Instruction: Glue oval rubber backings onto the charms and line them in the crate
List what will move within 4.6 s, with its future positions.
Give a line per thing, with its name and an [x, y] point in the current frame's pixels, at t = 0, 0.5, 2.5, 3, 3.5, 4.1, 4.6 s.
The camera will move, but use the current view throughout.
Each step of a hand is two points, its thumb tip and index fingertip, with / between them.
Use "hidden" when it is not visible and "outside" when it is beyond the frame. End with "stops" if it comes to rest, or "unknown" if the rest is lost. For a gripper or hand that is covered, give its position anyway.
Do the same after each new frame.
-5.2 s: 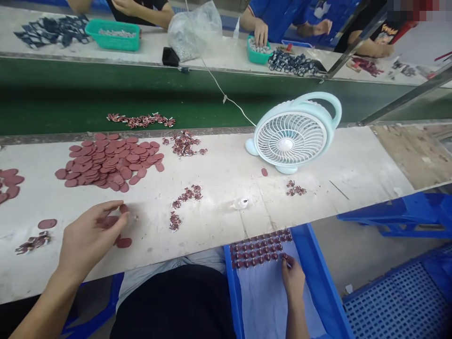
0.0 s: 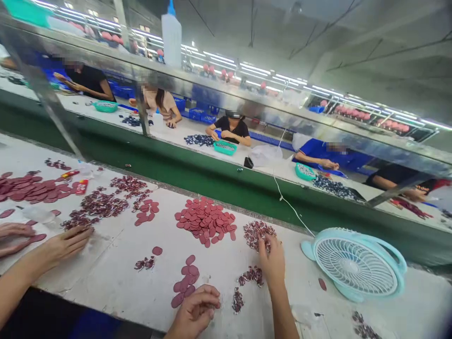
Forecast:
maroon oval rubber backing: hidden hidden [251, 312] [253, 317] [240, 304] [241, 306] [255, 321]
small cluster of red and silver charms: [246, 282] [250, 296] stops
left hand: [212, 310]/[219, 305] [215, 310]/[219, 306] [252, 311]/[255, 306] [252, 314]/[255, 308] [239, 303]/[242, 298] [241, 304]/[243, 299] [253, 326]/[254, 309]
right hand: [257, 243]/[260, 238] [245, 302]/[252, 285] unknown

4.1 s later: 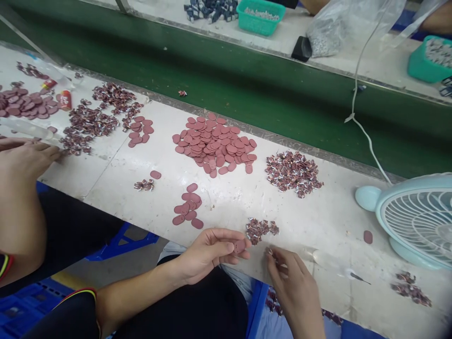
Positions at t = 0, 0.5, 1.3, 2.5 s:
maroon oval rubber backing: [239, 247] [254, 267] [253, 263] outside
red and silver charm: [269, 251] [259, 265] [258, 262] outside
left hand: [239, 245]/[245, 239] [249, 272]/[255, 255] [250, 268]/[249, 268] [196, 192]/[194, 189]
right hand: [270, 258]/[270, 252] [263, 268]/[265, 262] [259, 271]/[259, 260] outside

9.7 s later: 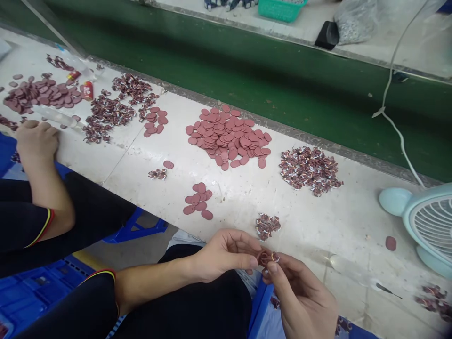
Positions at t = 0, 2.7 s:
maroon oval rubber backing: [264, 258] outside
red and silver charm: [270, 258] outside
right hand: [270, 259]/[272, 256] [340, 335]/outside

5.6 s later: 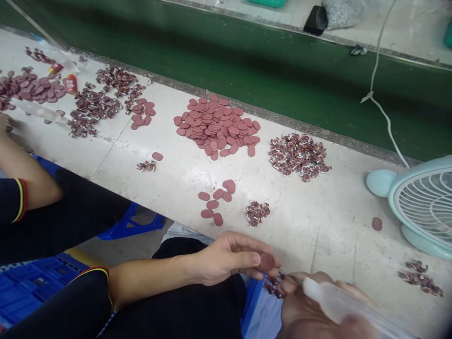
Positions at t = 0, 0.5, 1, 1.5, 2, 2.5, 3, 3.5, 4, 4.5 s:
maroon oval rubber backing: [266, 261] [240, 236] [235, 231] [244, 242] [252, 252] [252, 251] [254, 249] outside [329, 330] [331, 332]
red and silver charm: hidden hidden [267, 231] [275, 244] [258, 252] [257, 249] [259, 248] outside [326, 325] [328, 328]
maroon oval rubber backing: [207, 214] [207, 214] [207, 214] [207, 214] [207, 214] [207, 214] [207, 214] [207, 214] [201, 213] [193, 206]
left hand: [264, 259]/[273, 252] [238, 234]/[246, 228] [232, 228]/[240, 225] [244, 244]/[249, 234] [249, 260]/[249, 247] [250, 254]/[246, 256] [251, 254]/[250, 254] [201, 222]/[207, 217] [202, 222]/[206, 210] [198, 212]/[201, 203]

